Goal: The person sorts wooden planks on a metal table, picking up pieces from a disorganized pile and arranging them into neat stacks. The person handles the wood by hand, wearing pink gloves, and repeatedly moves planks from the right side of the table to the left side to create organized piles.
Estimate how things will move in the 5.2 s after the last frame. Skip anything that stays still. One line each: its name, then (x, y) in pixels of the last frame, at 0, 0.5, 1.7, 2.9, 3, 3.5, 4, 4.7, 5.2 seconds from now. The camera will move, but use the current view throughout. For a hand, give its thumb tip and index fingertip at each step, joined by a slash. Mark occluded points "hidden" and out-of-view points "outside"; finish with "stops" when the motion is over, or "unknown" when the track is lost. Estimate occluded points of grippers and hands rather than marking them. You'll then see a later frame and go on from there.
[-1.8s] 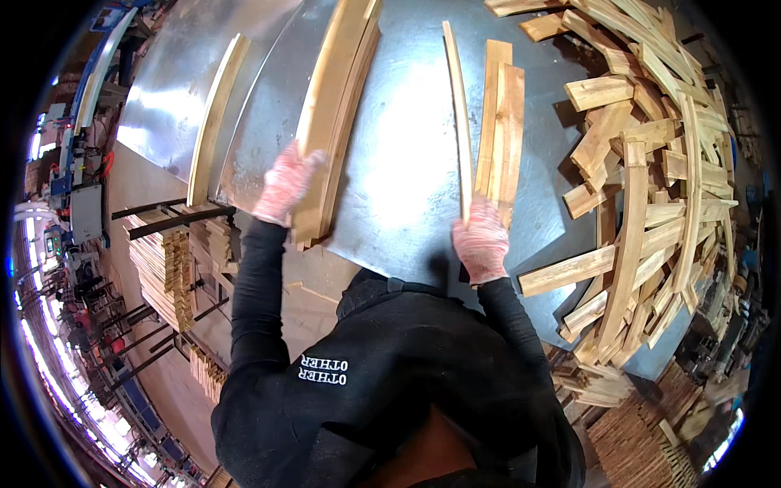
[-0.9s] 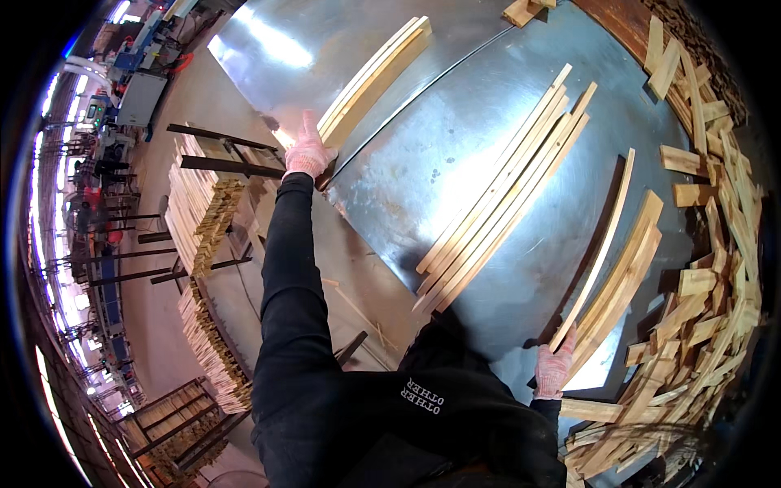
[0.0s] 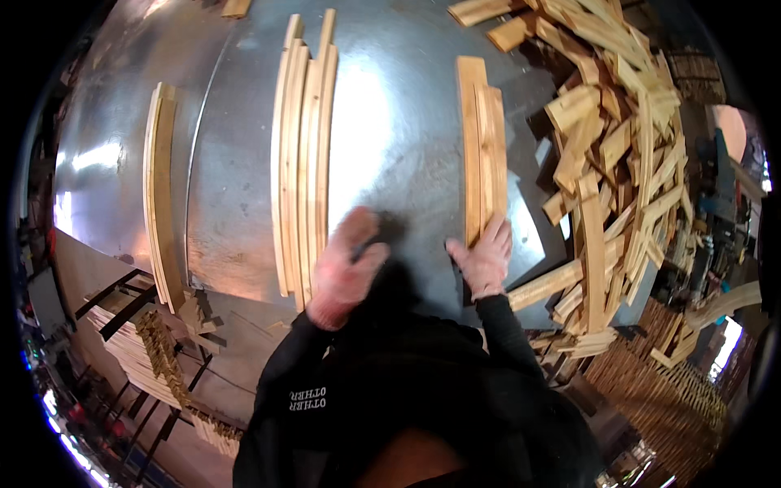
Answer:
tan wooden plank: (492, 171) (509, 212) (480, 201) (496, 204) (496, 199) (471, 193) (464, 142) outside hidden
knotty wooden plank: (471, 152) (476, 170) (459, 188) (434, 185) (420, 179) (325, 190) stops
golden wooden plank: hidden hidden hidden (475, 166) (472, 160) (452, 159) (360, 181) stops
brown-streaked wooden plank: hidden hidden (500, 163) (500, 163) (500, 163) (500, 163) (500, 163) (493, 122) (475, 126)
left hand: (378, 252)/(357, 214) (485, 226)/(448, 200) (479, 269)/(463, 235) (438, 243)/(433, 234) (420, 242)/(407, 233) (468, 263)/(432, 230) (465, 238)/(454, 232) (407, 121)/(412, 95) (389, 90)/(375, 48)
right hand: (456, 229)/(500, 199) (508, 248)/(499, 233) (484, 190)/(472, 180) (500, 251)/(475, 232) (496, 249)/(473, 230) (454, 256)/(454, 235) (456, 226)/(483, 185) (503, 194)/(517, 169) (488, 198)/(516, 165)

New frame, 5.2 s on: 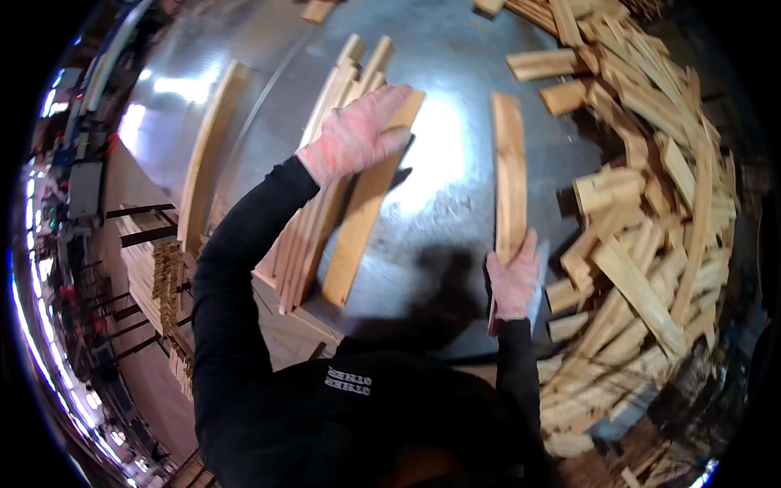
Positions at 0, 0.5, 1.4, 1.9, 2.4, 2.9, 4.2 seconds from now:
golden wooden plank: (370, 201) (370, 201) (370, 201) (370, 201) (370, 201) (370, 201) (424, 231)
brown-streaked wooden plank: (510, 181) (319, 159) (223, 146) (233, 153) (258, 207) (226, 127) (210, 160)
pale wooden plank: (639, 293) (553, 255) (558, 210) (474, 218) (402, 241) (504, 218) (443, 239)
left hand: (403, 121)/(401, 78) (274, 203)/(265, 196) (208, 176)/(195, 158) (222, 188)/(222, 170) (250, 211)/(244, 179) (211, 176)/(189, 157) (437, 296)/(437, 281)
right hand: (494, 257)/(533, 231) (562, 272)/(610, 245) (575, 323)/(597, 280) (430, 259)/(458, 221) (336, 216)/(315, 192) (490, 305)/(529, 280) (540, 344)/(585, 335)

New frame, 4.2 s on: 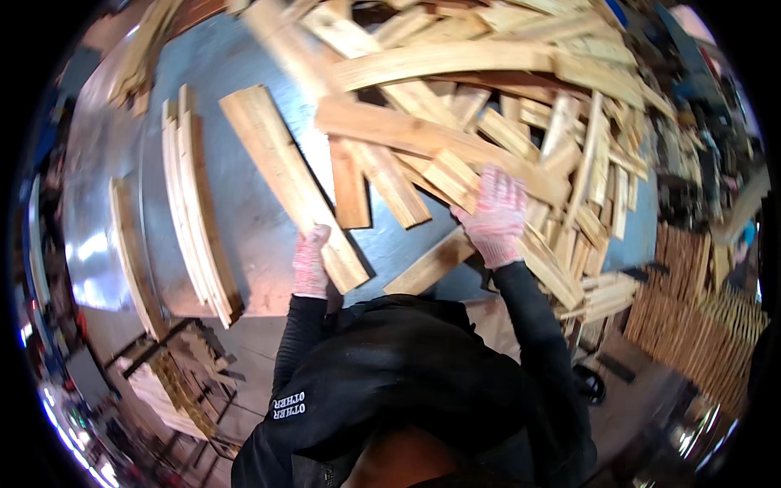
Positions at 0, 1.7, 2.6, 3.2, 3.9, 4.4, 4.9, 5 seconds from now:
golden wooden plank: (281, 189) (220, 187) (236, 189) (230, 203) (234, 178) (227, 185) (234, 196) (236, 193)
pale wooden plank: (297, 183) (230, 182) (244, 185) (237, 198) (243, 174) (236, 180) (242, 190) (247, 190)
reddish wooden plank: (349, 171) (317, 166) (261, 179) (254, 189) (259, 168) (250, 174) (257, 182) (262, 183)
long tan wooden plank: hidden hidden (393, 86) (268, 106) (295, 177) (263, 201) (277, 199) (283, 198)
broad tan wooden plank: hidden hidden hidden hidden (276, 84) (260, 113) (286, 128) (301, 133)
long knotty wooden plank: hidden hidden hidden hidden (463, 65) (463, 65) (352, 85) (350, 102)
left hand: (323, 228)/(321, 219) (256, 252)/(235, 248) (291, 253)/(245, 244) (279, 256)/(240, 247) (288, 252)/(240, 247) (294, 252)/(241, 243) (293, 253)/(247, 245) (300, 256)/(253, 249)
right hand: (452, 203)/(485, 160) (300, 191)/(291, 176) (343, 142)/(321, 94) (245, 64)/(255, 54) (272, 145)/(293, 129) (262, 160)/(290, 121) (312, 203)/(305, 196) (316, 210)/(311, 205)

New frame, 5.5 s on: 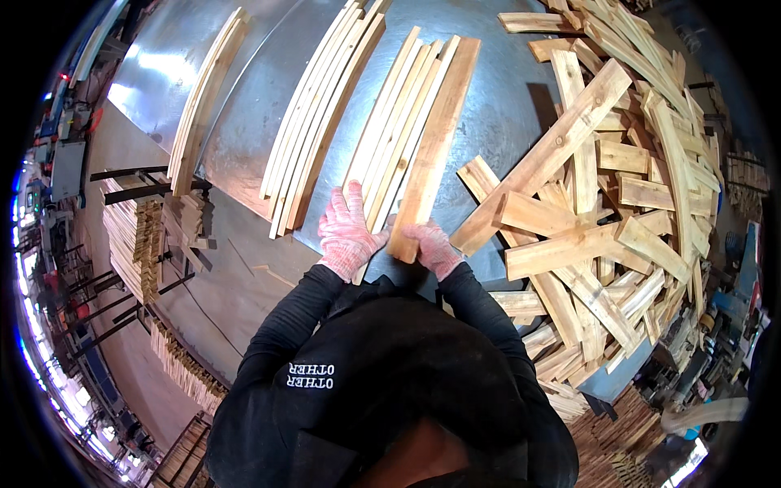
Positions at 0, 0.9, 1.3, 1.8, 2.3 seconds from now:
knotty wooden plank: (330, 122) (330, 122) (315, 113) hidden hidden
golden wooden plank: (378, 122) (368, 127) (324, 118) (314, 111) (314, 111)
pale wooden plank: (389, 132) (379, 133) (334, 121) (324, 118) (324, 118)
reddish wooden plank: (402, 137) (392, 136) (345, 126) (333, 124) (333, 124)
long tan wooden plank: (414, 146) (405, 138) (358, 124) (361, 128) hidden
broad tan wooden plank: (436, 146) (451, 132) (451, 132) (437, 128) (390, 59)
smooth wooden plank: (674, 171) (674, 171) (674, 171) (674, 171) (571, 100)
left hand: (384, 234)/(349, 181) (335, 198)/(333, 202) (268, 146)/(264, 142) (399, 190)/(413, 189) (365, 150)/(355, 142)
right hand: (406, 224)/(401, 214) (363, 199)/(410, 169) (311, 192)/(357, 157) (421, 138)/(449, 131) (558, 104)/(565, 82)

